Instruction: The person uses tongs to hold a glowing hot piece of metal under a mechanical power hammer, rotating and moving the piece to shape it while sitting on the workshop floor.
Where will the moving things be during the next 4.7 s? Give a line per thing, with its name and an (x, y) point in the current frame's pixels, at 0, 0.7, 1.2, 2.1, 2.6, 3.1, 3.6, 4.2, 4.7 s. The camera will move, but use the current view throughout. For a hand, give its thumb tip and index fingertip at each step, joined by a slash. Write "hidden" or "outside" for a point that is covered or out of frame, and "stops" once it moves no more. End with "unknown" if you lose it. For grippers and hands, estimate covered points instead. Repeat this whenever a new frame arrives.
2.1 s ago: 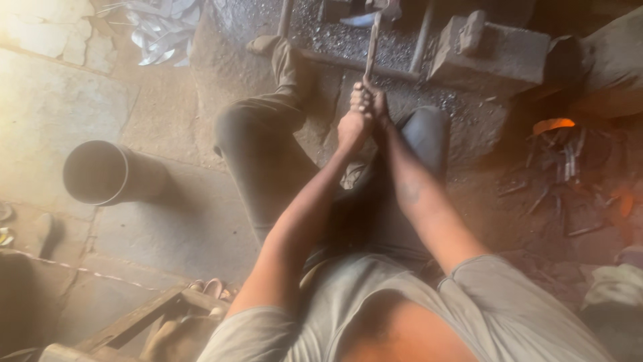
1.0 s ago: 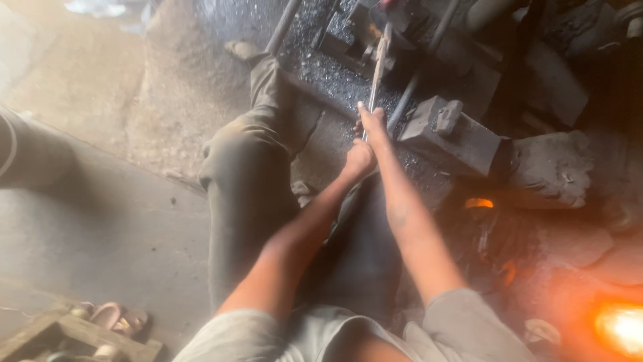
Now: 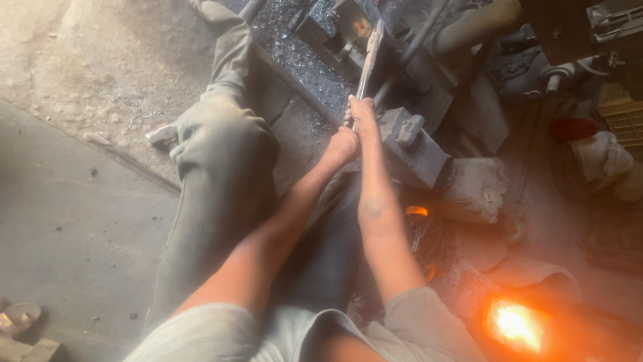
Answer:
long metal tongs: (366, 74) (351, 100) (338, 121) (328, 116) (295, 108) (269, 37) (422, 200) (383, 230) (395, 214)
hot curved blade with tang: (385, 22) (370, 26) (374, 38) (380, 53) outside hidden hidden hidden hidden
hot curved blade with tang: hidden hidden hidden hidden hidden hidden (545, 241) (545, 241) (564, 218)
left hand: (361, 138)/(346, 137) (344, 163)/(331, 163) (325, 181)/(318, 183) (290, 177)/(285, 176) (316, 230)/(311, 230) outside outside (420, 305)/(395, 314) (401, 268)/(375, 282)
right hand: (350, 96)/(350, 105) (337, 122)/(334, 130) (320, 136)/(320, 146) (306, 127)/(309, 141) (278, 134)/(289, 153) (279, 60)/(277, 60) (409, 219)/(408, 215) (374, 244)/(370, 244) (385, 226)/(382, 224)

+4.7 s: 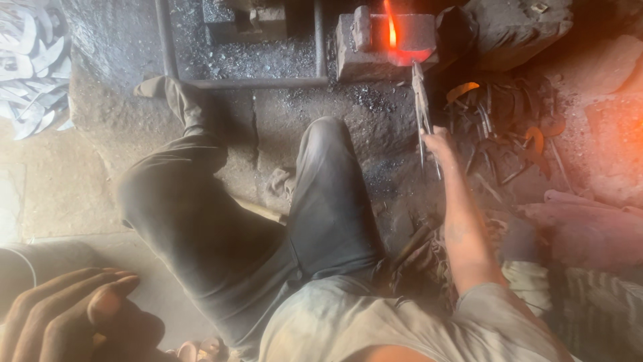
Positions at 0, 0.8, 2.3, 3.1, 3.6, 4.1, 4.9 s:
long metal tongs: (424, 116) (407, 124) (282, 41) (281, 35) (284, 32) (276, 41) (268, 38)
hot curved blade with tang: (396, 47) (416, 51) outside outside outside outside outside
left hand: (185, 266)/(165, 293) (186, 258)/(171, 286) (304, 91)/(316, 114) (309, 88)/(325, 93) (295, 83)/(316, 102) (293, 86)/(296, 104) (291, 93)/(291, 101)
right hand: (422, 135)/(420, 135) (398, 138)/(401, 143) (285, 61)/(291, 77) (289, 63)/(294, 70) (295, 67)/(293, 64) (281, 58)/(272, 73) (275, 56)/(277, 67)

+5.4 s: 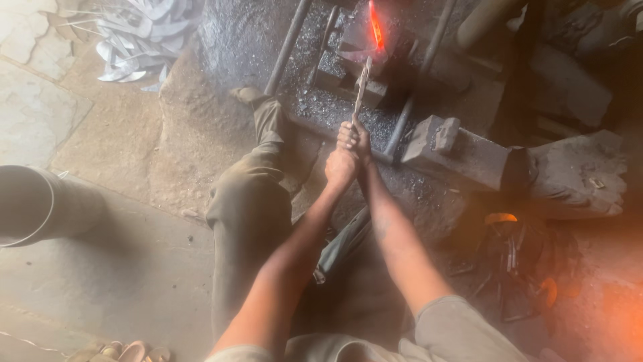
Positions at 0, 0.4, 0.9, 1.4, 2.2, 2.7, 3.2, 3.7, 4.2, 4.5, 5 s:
long metal tongs: (359, 101) (356, 109) (355, 113) (360, 121) (361, 121) (356, 106) (365, 120) (366, 119) (369, 110) (367, 118) (364, 107)
hot curved blade with tang: (380, 46) (380, 54) (379, 62) (383, 53) (384, 55) (382, 55) (394, 64) (380, 58) (388, 70) (383, 62) (386, 68)
left hand: (350, 150)/(347, 156) (348, 152)/(343, 157) (345, 158)/(342, 161) (350, 168)/(352, 183) (354, 161)/(355, 176) (346, 147)/(342, 150) (352, 161)/(351, 177) (357, 160)/(358, 178) (355, 158)/(351, 166) (357, 160)/(357, 176) (345, 151)/(342, 159)
right hand: (354, 114)/(352, 127) (357, 119)/(347, 130) (355, 123)/(348, 134) (349, 137)/(348, 150) (356, 129)/(355, 143) (359, 120)/(347, 123) (355, 131)/(354, 147) (354, 135)/(354, 146) (364, 123)/(360, 136) (355, 129)/(356, 142) (357, 118)/(352, 127)

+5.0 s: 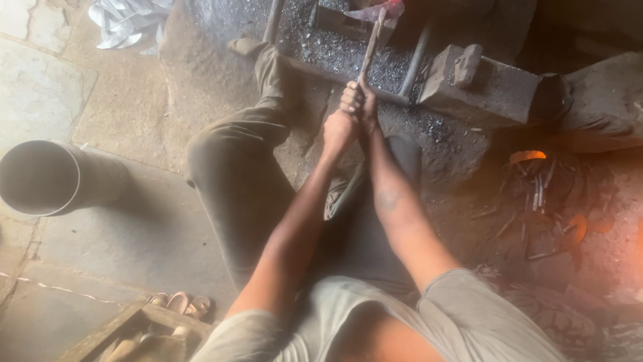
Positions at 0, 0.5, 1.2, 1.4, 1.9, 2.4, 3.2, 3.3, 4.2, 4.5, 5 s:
hot curved blade with tang: (390, 9) (389, 9) (388, 10) (386, 10) (382, 2) (387, 11) (387, 8) (386, 9) (385, 6) (391, 1) outside
left hand: (351, 113)/(349, 123) (358, 119)/(361, 141) (349, 114)/(346, 121) (352, 117)/(350, 132) (357, 116)/(358, 134) (354, 114)/(351, 124) (353, 109)/(352, 116) (352, 110)/(351, 116) (354, 110)/(352, 118) (356, 111)/(353, 125) (358, 114)/(360, 132)
right hand: (361, 74)/(356, 86) (353, 86)/(356, 100) (362, 81)/(349, 88) (355, 86)/(350, 96) (354, 85)/(354, 98) (358, 80)/(354, 92) (359, 76)/(352, 85) (359, 76)/(351, 84) (359, 74)/(354, 85) (356, 78)/(353, 90) (350, 90)/(353, 98)

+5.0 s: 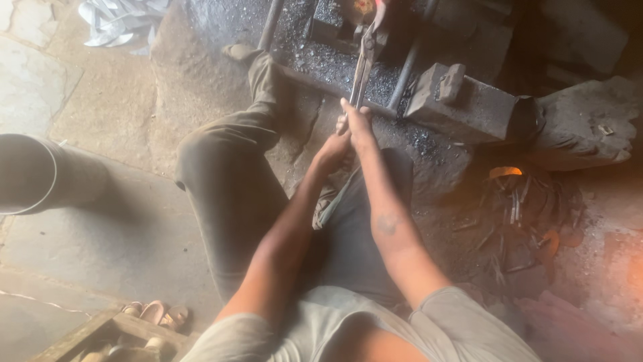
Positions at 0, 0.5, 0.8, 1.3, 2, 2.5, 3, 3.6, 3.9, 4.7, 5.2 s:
long metal tongs: (360, 82) (357, 78) (363, 90) (353, 73) (366, 99) (361, 90) (366, 94) (365, 85) (367, 85) (362, 84) (369, 88)
hot curved blade with tang: (380, 14) (381, 27) (383, 10) (377, 18) (380, 12) (384, 29) (385, 4) (391, 25) (394, 15) (387, 25) (390, 2)
left hand: (350, 124)/(352, 141) (347, 125)/(344, 134) (351, 129)/(353, 148) (341, 121)/(336, 128) (359, 141)/(357, 158) (350, 141)/(347, 145) (358, 137)/(355, 155) (353, 136)/(347, 142) (355, 133)/(354, 140) (350, 132)/(344, 141) (360, 129)/(356, 148)
right hand: (344, 101)/(346, 108) (350, 92)/(344, 102) (347, 105)/(348, 114) (345, 85)/(339, 93) (349, 115)/(350, 126) (356, 107)/(352, 118) (350, 111)/(352, 121) (357, 102)/(353, 110) (353, 104)/(354, 113) (355, 100)/(352, 111) (351, 105)/(355, 115)

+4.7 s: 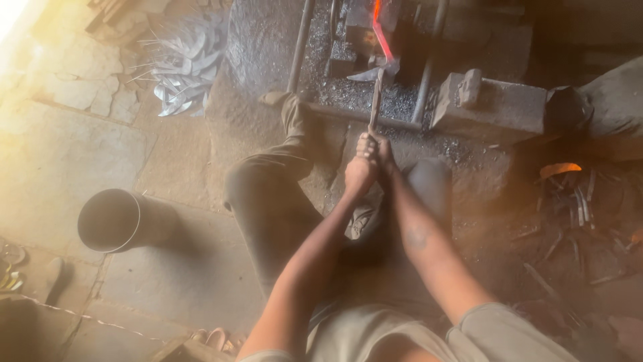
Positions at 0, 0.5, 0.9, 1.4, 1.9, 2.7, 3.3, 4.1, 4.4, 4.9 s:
long metal tongs: (375, 111) (379, 113) (377, 111) (382, 112) (372, 114) (375, 120) (383, 87) (373, 77) (373, 76) (373, 84)
hot curved blade with tang: (388, 55) (384, 37) (390, 55) (391, 45) (377, 65) (376, 47) (376, 34) (365, 29) (361, 25) (351, 33)
left hand: (370, 156)/(367, 165) (377, 151)/(377, 169) (374, 154)/(372, 165) (378, 152)/(378, 170) (371, 153)/(374, 168) (386, 156)/(377, 170) (396, 132)/(395, 140) (377, 121)/(382, 126) (378, 123)/(383, 129) (382, 133)/(386, 140)
right hand: (370, 126)/(369, 136) (366, 131)/(371, 139) (371, 123)/(370, 134) (368, 130)/(371, 136) (363, 128)/(366, 137) (366, 126)/(370, 136) (375, 104)/(380, 115) (373, 96)/(375, 103) (374, 99)/(376, 106) (373, 110)/(376, 116)

